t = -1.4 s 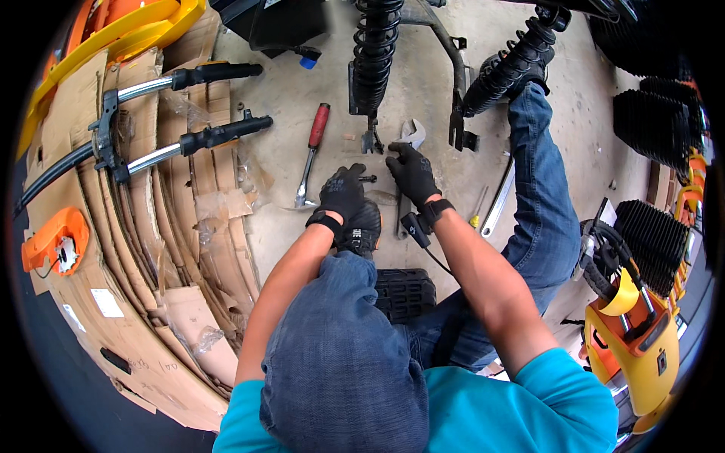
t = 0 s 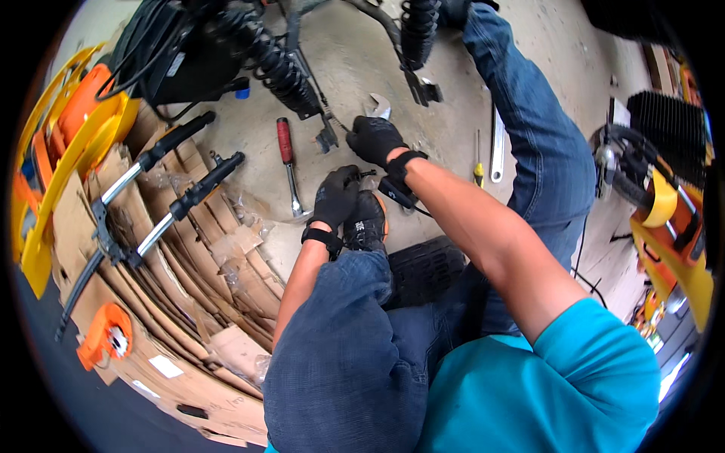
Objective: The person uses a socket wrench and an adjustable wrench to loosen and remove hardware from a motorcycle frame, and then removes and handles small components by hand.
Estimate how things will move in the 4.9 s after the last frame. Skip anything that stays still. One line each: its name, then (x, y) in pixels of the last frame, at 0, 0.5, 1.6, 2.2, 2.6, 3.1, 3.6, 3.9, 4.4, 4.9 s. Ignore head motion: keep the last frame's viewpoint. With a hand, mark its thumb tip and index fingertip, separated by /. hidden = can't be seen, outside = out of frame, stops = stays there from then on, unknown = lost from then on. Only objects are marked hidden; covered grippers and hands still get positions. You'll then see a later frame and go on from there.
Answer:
red-handled socket wrench: (289, 166) (289, 166) (289, 166) (295, 165) (257, 165) (147, 249) (122, 238) (106, 254) (89, 230) (130, 199)
large adjustable wrench: (382, 113) (382, 113) (389, 155) (390, 159) (398, 155) (399, 164) (430, 229) (479, 253) (522, 322) (541, 216)
left hand: (353, 182)/(353, 168) (346, 186)/(343, 172) (288, 185)/(278, 178) (311, 200)/(295, 191) (283, 197)/(274, 194) (212, 219)/(208, 202) (200, 214)/(191, 183) (190, 222)/(176, 190) (199, 210)/(183, 173) (175, 141)/(156, 124)
right hand: (352, 135)/(359, 133) (354, 160)/(363, 151) (398, 181)/(405, 162) (399, 184)/(410, 176) (405, 183)/(413, 173) (402, 175)/(407, 176) (422, 200)/(426, 199) (471, 218)/(472, 206) (535, 283)/(529, 250) (584, 254)/(568, 212)

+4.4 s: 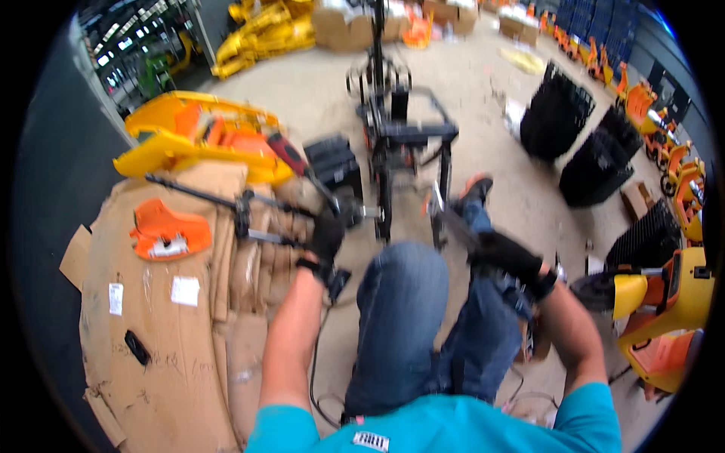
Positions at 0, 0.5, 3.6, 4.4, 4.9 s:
red-handled socket wrench: (309, 176) (317, 193) (352, 197) hidden hidden
large adjustable wrench: (459, 229) (454, 195) (425, 188) (422, 160) (429, 169)
left hand: (358, 208)/(356, 198) (352, 191)/(347, 182) (364, 166)/(358, 157) unknown
right hand: (475, 253)/(473, 250) (473, 211)/(470, 211) (434, 210)/(433, 197) (431, 167)/(423, 160) (435, 177)/(429, 167)

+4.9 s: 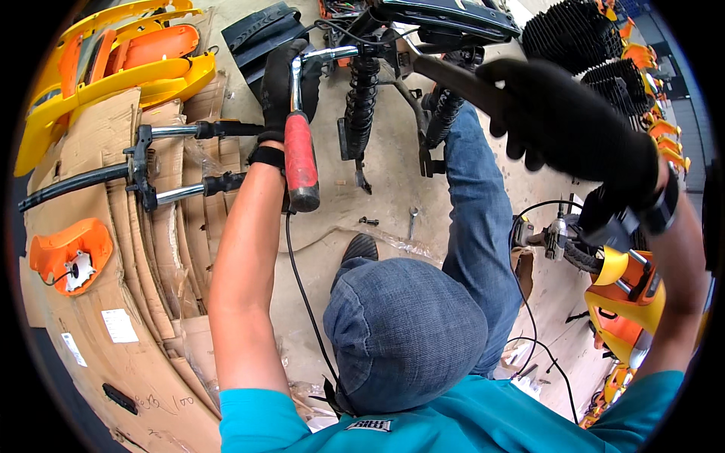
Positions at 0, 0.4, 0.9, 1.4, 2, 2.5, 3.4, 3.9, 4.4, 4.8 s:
red-handled socket wrench: hidden hidden hidden hidden (310, 112) (289, 121) stops
large adjustable wrench: (462, 82) (448, 109) (433, 110) (429, 129) (454, 133) (420, 55) (454, 145) (451, 142) (447, 143) (443, 144)
right hand: (502, 124)/(483, 91) (478, 162)/(465, 122) (461, 169)/(453, 118) (433, 183)/(428, 161) (408, 101)/(411, 102) (418, 73)/(425, 74) (397, 83)/(414, 89) (396, 82)/(414, 88) (395, 83)/(412, 84) (394, 90)/(410, 87)

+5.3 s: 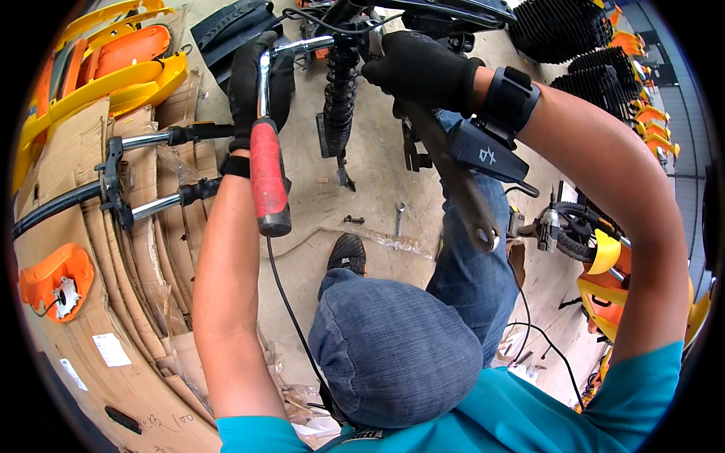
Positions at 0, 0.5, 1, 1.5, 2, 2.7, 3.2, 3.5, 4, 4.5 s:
red-handled socket wrench: (264, 123) (269, 122) (267, 128) (266, 128) (264, 124) (266, 127) (241, 65) (253, 2) (246, 119) (241, 4)
large adjustable wrench: (433, 136) (442, 133) (429, 133) (420, 140) (405, 123) (404, 128) (395, 131) (395, 138) (408, 116) (414, 129)
left hand: (287, 51)/(273, 33) (289, 53)/(275, 35) (294, 58)/(275, 40) (286, 52)/(280, 44) (285, 51)/(281, 44) (287, 53)/(285, 51) (281, 61)/(282, 63) (286, 64)/(293, 64) (268, 56)/(265, 52) (288, 63)/(293, 61)
right hand: (379, 80)/(377, 74) (391, 73)/(380, 70) (378, 86)/(389, 84) (373, 101)/(388, 90) (398, 179)/(398, 177) (403, 189)/(410, 182) (401, 200)/(402, 166) (403, 203)/(410, 162) (416, 184)/(409, 159) (427, 201)/(420, 171)

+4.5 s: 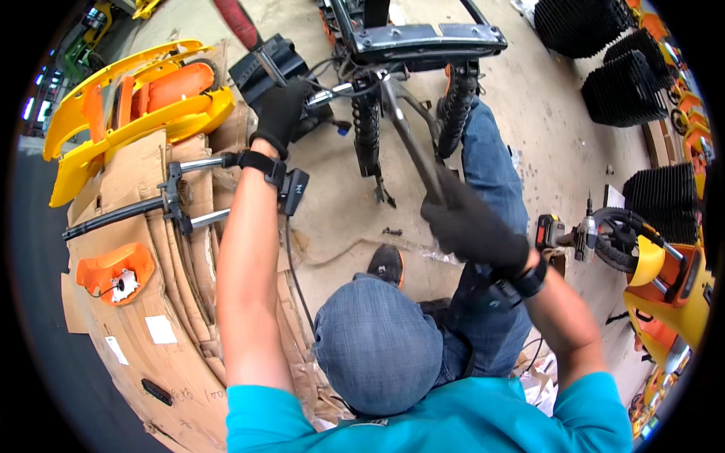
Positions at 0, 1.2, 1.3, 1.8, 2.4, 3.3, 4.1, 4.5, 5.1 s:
red-handled socket wrench: (259, 53) (267, 119) (265, 34) (281, 140) (294, 145) (246, 58) (266, 108) (251, 58) (254, 97)
large adjustable wrench: (415, 147) (402, 141) (405, 141) (411, 135) (427, 121) (413, 128) (429, 117) (404, 138) (407, 137)
left hand: (310, 98)/(314, 95) (301, 89)/(301, 86) (299, 80)/(306, 87) (300, 90)/(298, 88) (307, 89)/(305, 83) (289, 84)/(292, 84) (297, 88)/(298, 83) (301, 86)/(302, 86) (295, 96)/(297, 88)
right hand: (429, 212)/(426, 185) (422, 191)/(417, 159) (419, 199)/(421, 155) (431, 181)/(433, 177) (445, 167)/(452, 164) (439, 178)/(435, 173) (448, 150)/(451, 151) (426, 190)/(424, 149) (429, 190)/(428, 146)

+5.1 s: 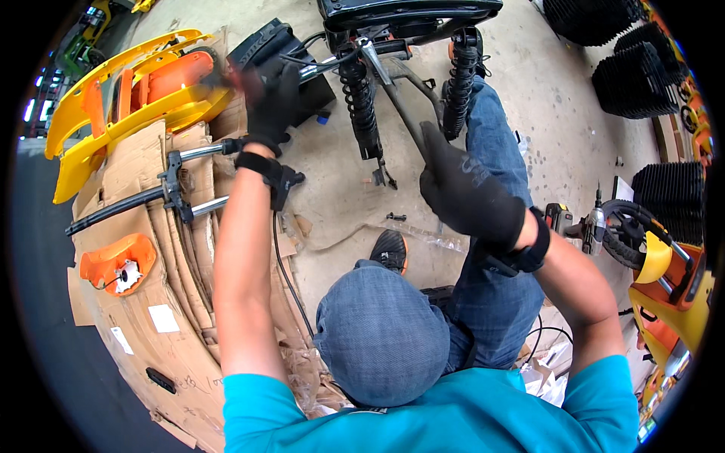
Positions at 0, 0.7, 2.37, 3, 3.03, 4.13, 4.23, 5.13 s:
red-handled socket wrench: (252, 82) (282, 127) (237, 43) (258, 112) (254, 109) (270, 44) (260, 40) (253, 29)
left hand: (294, 79)/(296, 72) (300, 73)/(299, 69) (295, 60)/(298, 60) (297, 74)/(299, 72) (294, 72)/(296, 69) (285, 50)/(294, 55) stops
right hand: (432, 176)/(431, 130) (442, 166)/(432, 124) (436, 174)/(435, 124) (436, 170)/(431, 123) (436, 171)/(432, 123) (439, 169)/(431, 125) (440, 168)/(432, 126) (448, 169)/(436, 127)

